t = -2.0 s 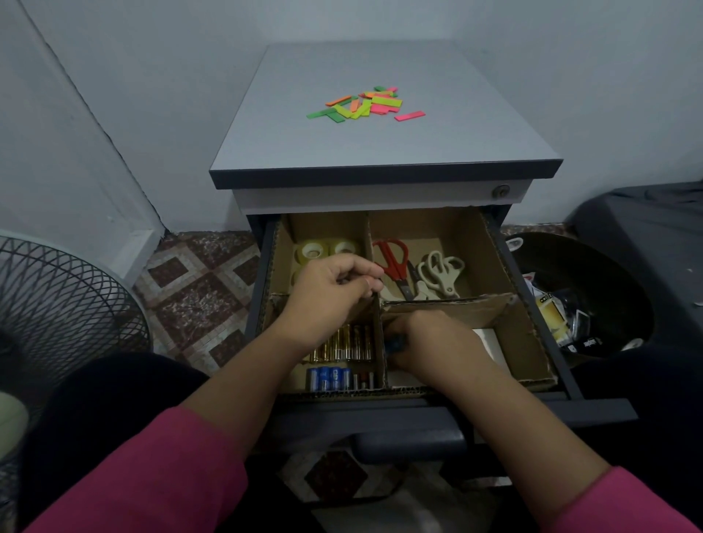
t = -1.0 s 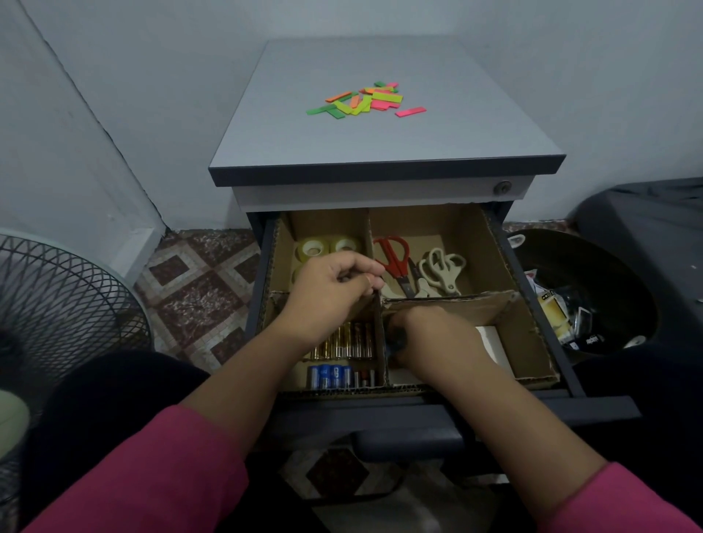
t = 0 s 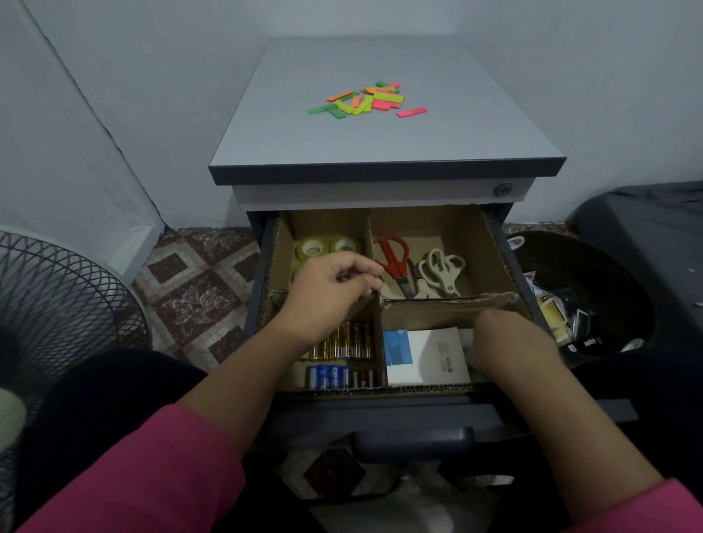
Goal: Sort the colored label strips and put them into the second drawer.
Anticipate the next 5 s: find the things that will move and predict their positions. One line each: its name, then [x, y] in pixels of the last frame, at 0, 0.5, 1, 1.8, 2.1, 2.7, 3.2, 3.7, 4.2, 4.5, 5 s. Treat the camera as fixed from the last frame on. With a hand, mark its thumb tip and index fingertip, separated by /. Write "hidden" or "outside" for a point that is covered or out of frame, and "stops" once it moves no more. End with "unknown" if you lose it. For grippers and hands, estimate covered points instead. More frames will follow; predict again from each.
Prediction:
left hand: [369, 278]/[384, 269] [369, 278]/[385, 269] [369, 278]/[384, 270] [369, 277]/[385, 270] [369, 278]/[384, 270] [369, 278]/[384, 271] [366, 282]/[383, 272] [368, 295]/[385, 299] stops
right hand: [473, 339]/[479, 337] [400, 349]/[403, 349] [398, 349]/[393, 341] [393, 357]/[385, 326] [410, 350]/[398, 328] [407, 351]/[399, 330] [407, 348]/[397, 326] [409, 351]/[399, 326] [408, 348]/[397, 326] [404, 351]/[384, 331] [409, 346]/[396, 330]

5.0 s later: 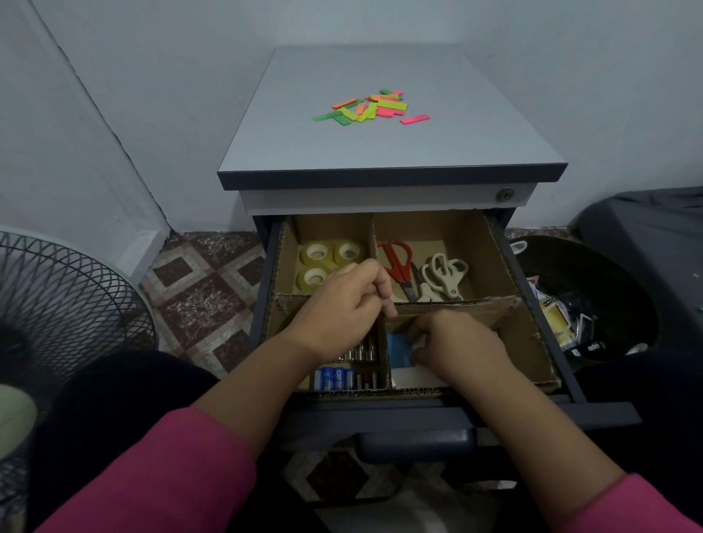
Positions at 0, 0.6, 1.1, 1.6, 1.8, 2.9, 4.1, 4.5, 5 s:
bunch of pink label strips: [388, 112] [388, 112] [388, 112] [388, 112] [388, 112] [379, 109] [391, 132] stops
left hand: [370, 297]/[388, 300] [372, 302]/[393, 305] [380, 246]/[409, 233] [368, 135]/[372, 119] [371, 114]/[380, 110] [359, 97]/[358, 98] [359, 92]/[370, 90] [358, 74]/[363, 74] [368, 80]/[369, 88]
right hand: [413, 349]/[399, 332] [404, 333]/[404, 337] [414, 232]/[410, 238] [426, 124]/[420, 121] [424, 112]/[419, 106] [391, 106]/[396, 113] [415, 105]/[403, 109] [409, 87]/[404, 92] [409, 91]/[404, 100]

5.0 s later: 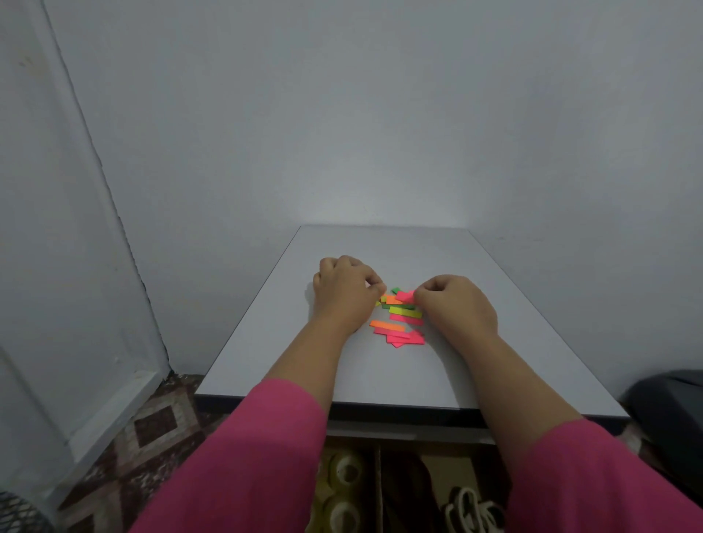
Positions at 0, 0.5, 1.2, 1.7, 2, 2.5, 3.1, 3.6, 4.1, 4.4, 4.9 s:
bunch of pink label strips: [406, 297] [421, 282] [403, 293] [411, 282] [414, 280] [426, 294] [436, 306] [417, 309] [409, 322] stops
bunch of pink label strips: [402, 337] [402, 337] [402, 337] [402, 337] [402, 337] [402, 337] [394, 331] [382, 331] [396, 340] stops
orange label strip: [388, 325] [388, 325] [388, 325] [388, 325] [388, 325] [388, 325] [385, 326] [383, 327] [391, 336] [392, 338] [394, 342]
left hand: [379, 279]/[381, 283] [381, 279]/[382, 280] [360, 278]/[370, 282] [396, 290]/[391, 288] [385, 278]/[387, 281] [393, 306]/[401, 310] [381, 321]/[380, 323] [356, 314]/[371, 309] [369, 317]/[377, 321] [368, 312]/[369, 337] [382, 326]/[386, 332]
right hand: [422, 293]/[417, 300] [441, 283]/[426, 280] [413, 286]/[408, 287] [427, 288]/[416, 289] [428, 288]/[418, 294] [445, 302]/[441, 310] [448, 311]/[446, 311] [428, 314]/[423, 311] [431, 320]/[417, 315] [421, 318]/[418, 320] [417, 323]/[422, 327]

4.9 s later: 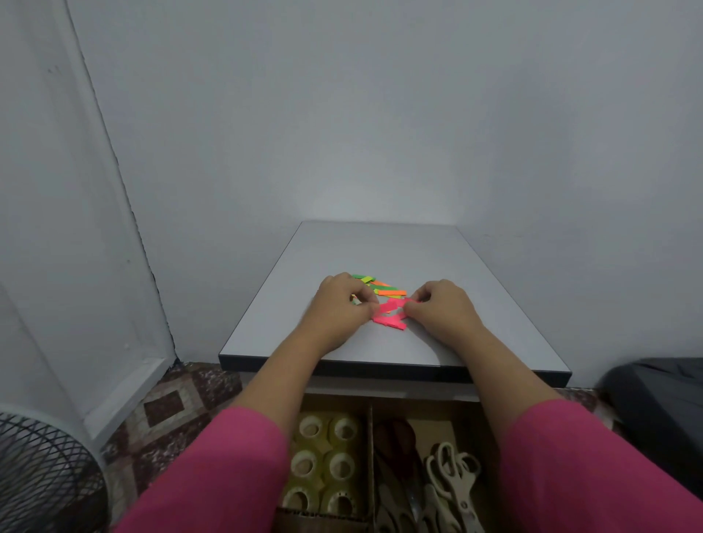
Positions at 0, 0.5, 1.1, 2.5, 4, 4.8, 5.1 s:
bunch of pink label strips: [398, 304] [402, 306] [415, 308] [451, 456] outside outside outside
bunch of pink label strips: [387, 318] [389, 317] [384, 307] [401, 410] outside stops
orange label strip: [383, 309] [384, 310] [377, 322] stops
left hand: [374, 303]/[377, 307] [378, 310]/[380, 313] [366, 304]/[369, 306] [384, 410]/[385, 417] outside [379, 503]/[394, 497] [377, 502]/[393, 496]
right hand: [405, 302]/[409, 306] [413, 306]/[412, 309] [413, 306]/[423, 300] [451, 467]/[455, 471] outside outside outside

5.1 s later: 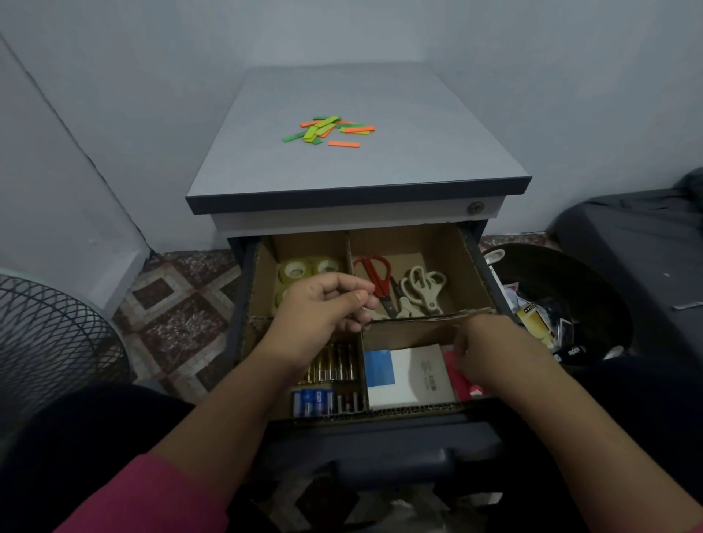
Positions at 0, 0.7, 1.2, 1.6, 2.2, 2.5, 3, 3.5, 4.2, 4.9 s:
bunch of pink label strips: [459, 374] [398, 366] stops
bunch of pink label strips: [467, 389] hidden hidden hidden [456, 380] [459, 375] [426, 368] [442, 377] [465, 392] [454, 377]
right hand: [452, 348]/[459, 364] [399, 374]/[400, 355] [404, 373]/[386, 350] [395, 375]/[386, 352] [458, 362]/[453, 363] [462, 352]/[449, 350] [432, 379]/[410, 352] [413, 372]/[394, 351] [450, 356]/[446, 362] [445, 357]/[453, 365]

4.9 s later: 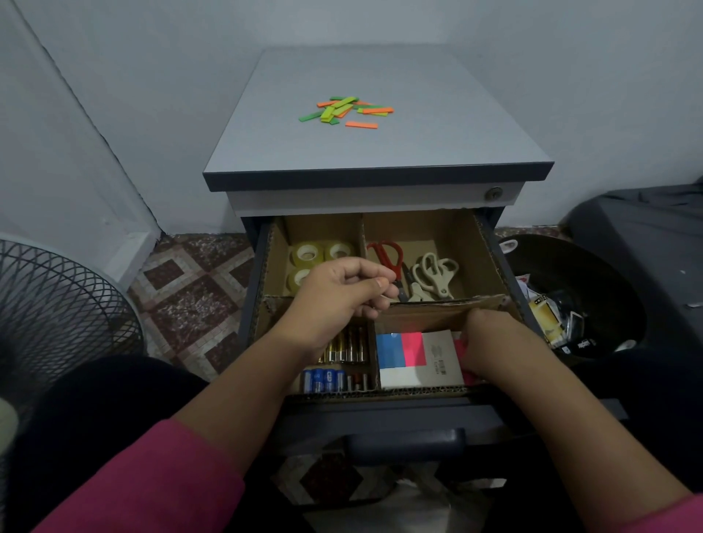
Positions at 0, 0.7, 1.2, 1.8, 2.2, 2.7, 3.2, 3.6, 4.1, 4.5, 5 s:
bunch of pink label strips: [465, 362] [443, 360] [443, 360] [464, 347] [439, 346] [437, 350] [432, 350] [457, 369] [442, 356] [417, 351] [418, 351]
right hand: [456, 342]/[464, 350] [461, 357]/[453, 347] [442, 370]/[441, 339] [468, 340]/[462, 355] [444, 358]/[443, 355] [437, 352]/[424, 332] [432, 355]/[418, 334] [444, 348]/[439, 336] [448, 357]/[442, 356] [411, 343]/[414, 344] [417, 351]/[406, 339]

